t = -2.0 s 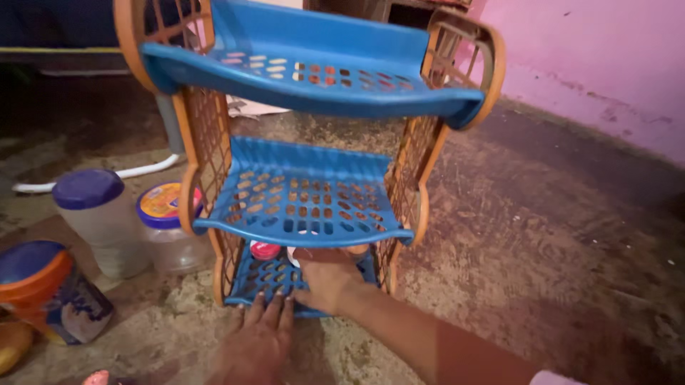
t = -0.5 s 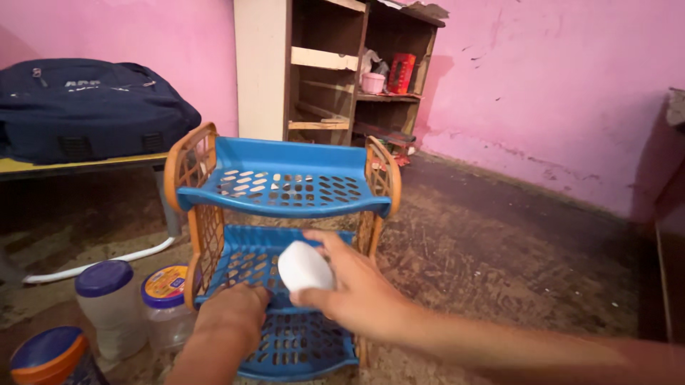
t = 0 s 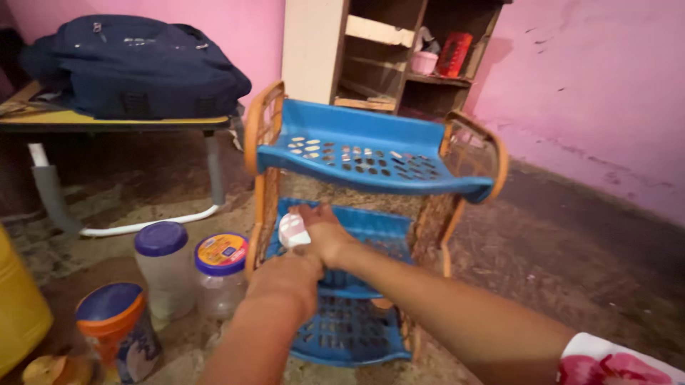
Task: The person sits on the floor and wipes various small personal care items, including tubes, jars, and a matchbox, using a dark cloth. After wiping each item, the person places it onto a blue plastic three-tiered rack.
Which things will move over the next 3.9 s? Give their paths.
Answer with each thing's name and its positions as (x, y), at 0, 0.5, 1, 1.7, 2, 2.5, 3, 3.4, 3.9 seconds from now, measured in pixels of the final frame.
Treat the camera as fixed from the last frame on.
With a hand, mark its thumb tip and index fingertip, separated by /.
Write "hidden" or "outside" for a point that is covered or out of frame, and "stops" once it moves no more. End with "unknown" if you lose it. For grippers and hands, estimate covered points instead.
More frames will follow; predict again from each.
small bright pink jar: (291, 293) (291, 293) (291, 293) (317, 314) (331, 326) (348, 311) (323, 237) (332, 240) (332, 240)
left hand: (304, 282)/(311, 270) (295, 312)/(301, 298) (278, 378)/(286, 337) outside/(291, 341) (280, 383)/(295, 333) (291, 338)/(321, 265) (303, 330)/(321, 270) (304, 335)/(317, 271) (308, 331)/(319, 273)
right hand: (292, 253)/(290, 210) (318, 262)/(319, 217) outside/(328, 360) (294, 310)/(284, 283) (338, 333)/(329, 311) (364, 350)/(351, 289) (324, 251)/(324, 223) (372, 333)/(361, 299) (361, 333)/(369, 288)

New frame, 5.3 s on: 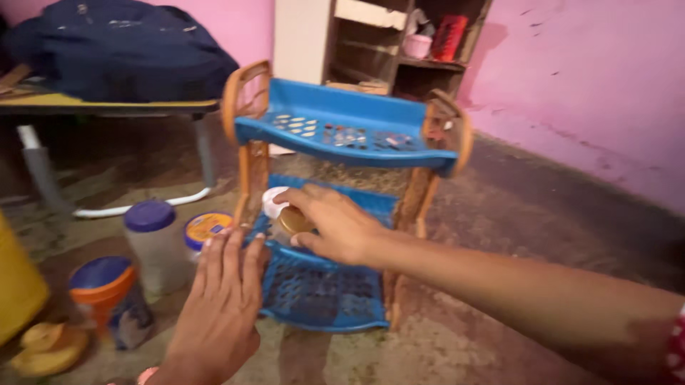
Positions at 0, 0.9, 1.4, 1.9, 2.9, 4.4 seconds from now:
clear jar with gold lid: (290, 225) (272, 219) stops
left hand: (241, 314)/(256, 233) outside outside outside outside outside
right hand: (298, 240)/(281, 203) outside outside outside outside outside

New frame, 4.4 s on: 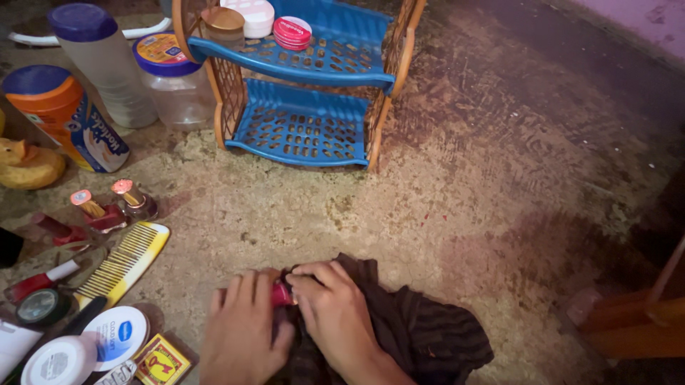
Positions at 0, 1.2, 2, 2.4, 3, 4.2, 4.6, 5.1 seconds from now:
pink and white tube: (283, 293) (293, 276) (293, 281) (273, 291) (267, 289) (390, 73) outside (330, 35)
dark striped cloth: (385, 329) (413, 338) (396, 324) (417, 358) (381, 341) hidden hidden hidden
left hand: (284, 317)/(275, 270) (277, 299)/(270, 278) (283, 300)/(274, 276) (276, 287)/(261, 269) (270, 289)/(253, 264) (369, 51)/(367, 44) (353, 100)/(339, 43) (315, 145)/(318, 78)
right hand: (300, 290)/(291, 277) (325, 313)/(316, 301) (341, 265)/(331, 254) (326, 339)/(318, 323) (289, 301)/(287, 275) (393, 66)/(395, 24) outside (344, 26)/(346, 22)

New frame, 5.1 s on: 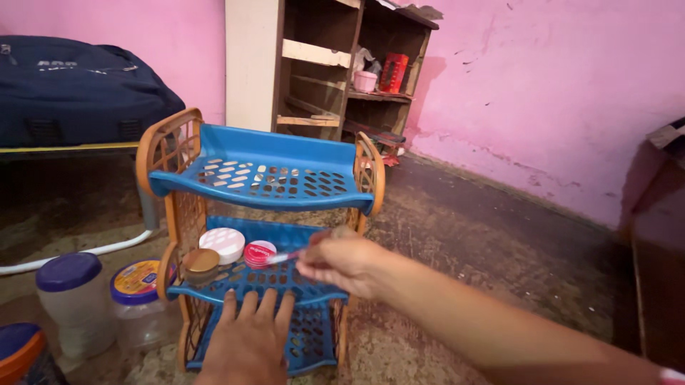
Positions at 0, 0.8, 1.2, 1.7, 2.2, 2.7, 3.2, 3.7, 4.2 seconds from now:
pink and white tube: (291, 256) (306, 269) stops
left hand: (280, 363)/(281, 294) outside outside outside outside outside outside outside outside
right hand: (302, 257)/(304, 243) outside outside outside outside outside outside outside outside

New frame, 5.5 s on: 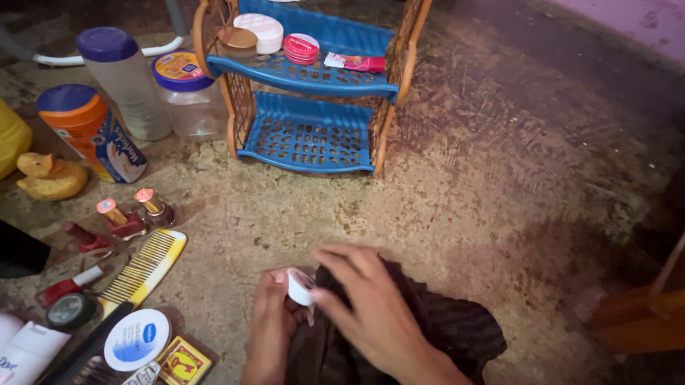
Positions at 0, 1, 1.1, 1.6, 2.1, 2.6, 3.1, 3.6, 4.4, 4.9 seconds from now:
small white cream jar with red label: (300, 287) (309, 304) (313, 304) (317, 301) (304, 298) (310, 292) (320, 292) (321, 301) (321, 297) (312, 289)
left hand: (276, 278)/(295, 277) (294, 269)/(322, 275) (301, 269)/(327, 286) (308, 279)/(321, 296) (283, 273)/(312, 294) (280, 274)/(311, 272) (303, 284)/(322, 275) (315, 300)/(326, 282) (311, 300)/(317, 274) (303, 291)/(307, 264)
right hand: (318, 295)/(320, 260) (307, 330)/(319, 282) (310, 331)/(320, 284) (311, 324)/(330, 281) (326, 314)/(345, 264) (311, 325)/(325, 270) (311, 320)/(327, 265) (310, 325)/(329, 278) (312, 318)/(339, 278) (318, 309)/(331, 270)

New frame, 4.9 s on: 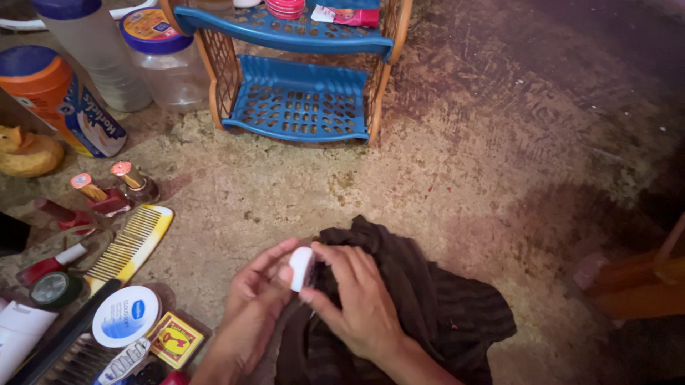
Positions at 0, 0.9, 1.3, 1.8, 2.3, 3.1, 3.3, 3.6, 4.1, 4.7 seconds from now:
dark striped cloth: (407, 306) (407, 306) (407, 306) (407, 306) (402, 307) (403, 316) (408, 314) (425, 313) hidden hidden
small white cream jar with red label: (302, 268) (328, 241) (414, 255) (284, 268) (307, 290) (312, 283) (289, 268) (284, 246) (359, 142) (317, 116)
left hand: (293, 271)/(298, 243) (289, 212)/(332, 220) (401, 243)/(424, 238) (245, 248)/(289, 254) (290, 266)/(312, 279) (297, 264)/(314, 283) (262, 250)/(293, 259) (278, 244)/(273, 232) (331, 212)/(294, 165) (318, 238)/(277, 165)
right hand: (308, 288)/(321, 248) (326, 266)/(331, 220) (413, 265)/(414, 210) (331, 261)/(342, 224) (331, 263)/(320, 243) (326, 260)/(317, 246) (338, 292)/(322, 267) (336, 305)/(331, 278) (368, 149)/(356, 150) (320, 120)/(321, 127)

